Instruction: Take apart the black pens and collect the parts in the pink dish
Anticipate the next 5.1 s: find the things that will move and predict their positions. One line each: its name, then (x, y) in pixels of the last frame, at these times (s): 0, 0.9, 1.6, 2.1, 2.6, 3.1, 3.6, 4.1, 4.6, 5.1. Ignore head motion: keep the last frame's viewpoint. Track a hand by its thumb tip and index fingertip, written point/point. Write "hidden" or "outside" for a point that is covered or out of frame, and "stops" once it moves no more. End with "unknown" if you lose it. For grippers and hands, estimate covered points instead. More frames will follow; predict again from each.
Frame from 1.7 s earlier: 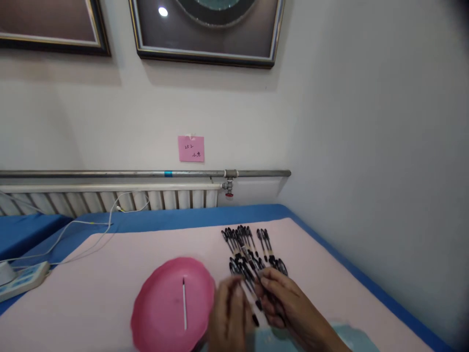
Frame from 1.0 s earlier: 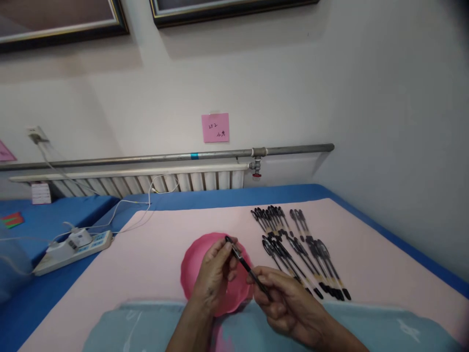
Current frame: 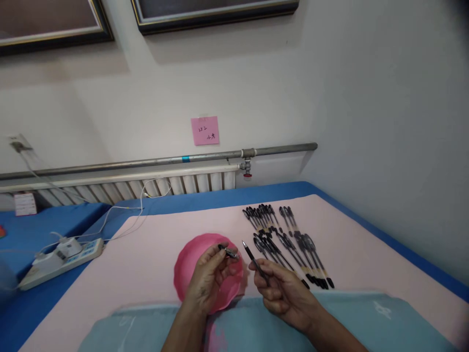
black pen with clear barrel: (256, 267) (256, 262) (249, 265) (253, 263) (239, 288) (234, 277) (235, 276) (240, 282) stops
black and clear pen cap: (229, 252) (240, 261) (243, 260) stops
pink scalloped dish: (209, 272) (209, 272) (196, 265) (174, 267) stops
black rubber pen grip: (249, 253) (251, 252) (243, 259) (246, 254) (235, 261) (226, 268) stops
left hand: (227, 249)/(227, 245) (237, 255)/(238, 259) (216, 280)/(219, 277) (206, 267)/(208, 256) (228, 283)/(231, 286) (227, 275)/(230, 279) (224, 277)/(227, 278) (220, 293)/(227, 300) (217, 285)/(192, 240) (173, 291)/(110, 243)
right hand: (258, 262)/(253, 265) (250, 268)/(250, 265) (251, 267)/(251, 271) (254, 266)/(249, 267) (246, 295)/(235, 291) (247, 287)/(238, 288) (247, 281)/(244, 289) (286, 318)/(281, 325) (306, 280)/(315, 235) (356, 272)/(416, 207)

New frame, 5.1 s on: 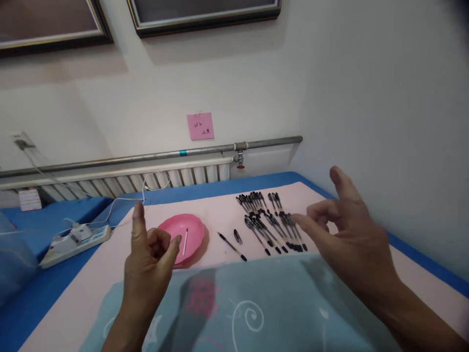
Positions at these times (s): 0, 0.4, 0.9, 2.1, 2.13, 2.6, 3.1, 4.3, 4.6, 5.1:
black pen with clear barrel: (233, 246) (233, 246) (233, 246) (229, 230) (228, 231) (223, 226) (222, 229) (223, 229) stops
black rubber pen grip: (223, 238) (223, 238) (223, 238) (222, 222) (220, 222) (217, 219) (215, 223) (215, 222) (215, 221) (217, 219)
left hand: (181, 237)/(134, 203) (184, 240)/(149, 207) (203, 222)/(197, 204) (217, 220)/(221, 226) (216, 218)/(221, 223) (214, 215)/(221, 215) (211, 216)/(214, 222) (209, 216)/(211, 219) (211, 219)/(213, 218) (213, 218)/(216, 219)
right hand: (302, 212)/(335, 166) (292, 215)/(314, 177) (265, 207)/(266, 192) (236, 238)/(235, 243) (235, 238)/(235, 243) (225, 228)/(225, 236) (223, 231)/(227, 238) (224, 230)/(229, 237) stops

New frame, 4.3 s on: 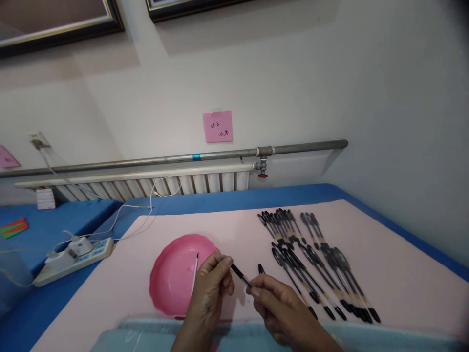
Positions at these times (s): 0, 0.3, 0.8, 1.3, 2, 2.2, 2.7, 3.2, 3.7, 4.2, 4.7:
black pen with clear barrel: (249, 286) (250, 284) (253, 281) (247, 287) (263, 271) (261, 273) (246, 284) (247, 290) (246, 282) (250, 281) (250, 278)
black rubber pen grip: (237, 271) (238, 269) (240, 265) (203, 249) (229, 273) (256, 232) stops
left hand: (227, 256)/(230, 259) (231, 260)/(232, 257) (234, 262)/(236, 259) (212, 248)/(213, 254) (224, 266)/(222, 253) (228, 270)/(227, 257) (224, 261)/(221, 254) (230, 272)/(230, 266) (227, 263)/(223, 266) (229, 264)/(227, 265) (231, 262)/(228, 273)
right hand: (250, 284)/(256, 294) (251, 283)/(254, 292) (253, 280)/(257, 288) (251, 289)/(256, 299) (265, 271)/(262, 276) (262, 273)/(261, 279) (255, 290)/(256, 301) (255, 295)/(255, 307) (254, 292)/(249, 292) (256, 289)/(249, 287) (257, 287)/(250, 287)

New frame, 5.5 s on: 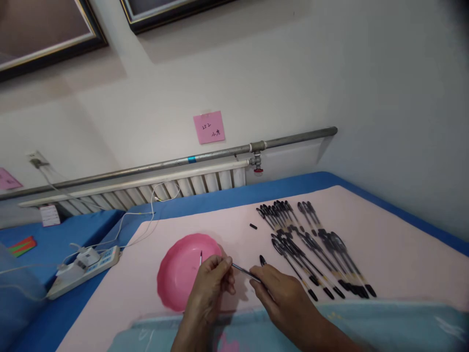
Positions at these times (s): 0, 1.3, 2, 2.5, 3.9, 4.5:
black pen with clear barrel: (248, 274) (296, 248) (317, 248) (313, 253) (293, 269) (301, 267)
black and clear pen cap: (263, 261) (263, 261) (263, 261) (260, 254) (273, 270) (278, 268)
left hand: (230, 256)/(229, 267) (254, 233)/(256, 231) (208, 250)/(206, 247) (270, 253)/(268, 260) (274, 265)/(270, 269) (288, 278)/(283, 273)
right hand: (255, 280)/(247, 280) (300, 256)/(296, 262) (330, 258)/(317, 258) (326, 259)/(308, 253) (289, 272)/(287, 274) (293, 268)/(293, 269)

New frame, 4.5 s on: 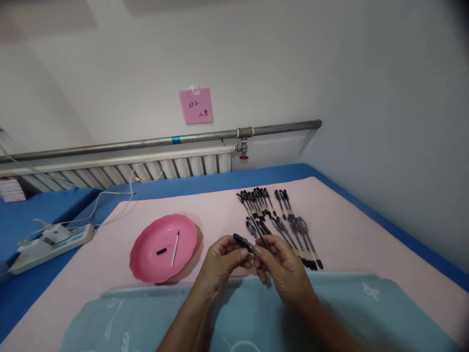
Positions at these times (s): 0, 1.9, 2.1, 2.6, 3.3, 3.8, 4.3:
black pen with clear barrel: (263, 242) (260, 243) (264, 239) (270, 236) (267, 239) (267, 240) (280, 232)
black and clear pen cap: (243, 242) (234, 251) (234, 251) (234, 251) (234, 251) (234, 251) hidden
small black pen end plug: hidden (281, 276) (275, 269) (250, 259) (257, 266) (257, 264) hidden
left hand: (250, 251)/(248, 247) (231, 250)/(228, 245) (246, 254)/(246, 258) (251, 260)/(252, 265) (257, 253)/(256, 271) (254, 253)/(258, 269) (249, 249)/(249, 251)
right hand: (256, 243)/(257, 244) (260, 238)/(251, 245) (266, 232)/(254, 235) (258, 240)/(256, 241) (259, 238)/(259, 247) (260, 238)/(258, 247) (273, 230)/(271, 236)

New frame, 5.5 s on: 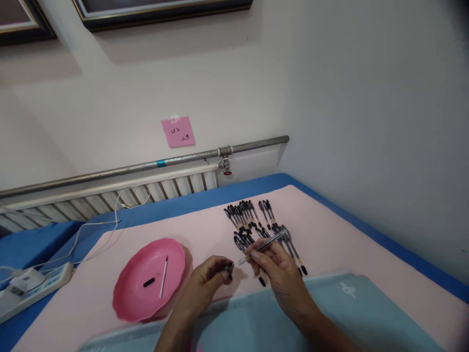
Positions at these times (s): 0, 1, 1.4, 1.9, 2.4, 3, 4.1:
black pen with clear barrel: (262, 247) (257, 255) (259, 256) (260, 257) (264, 254) (264, 257) (265, 259)
black and clear pen cap: (229, 269) (220, 266) (221, 266) (227, 265) stops
left hand: (229, 273)/(232, 266) (226, 273)/(222, 261) (226, 274)/(222, 267) (227, 275)/(221, 275) stops
right hand: (253, 249)/(252, 249) (249, 257)/(248, 255) (249, 257)/(248, 254) (251, 258)/(250, 257) (256, 255)/(256, 253) (252, 257)/(251, 257) (249, 258)/(249, 259)

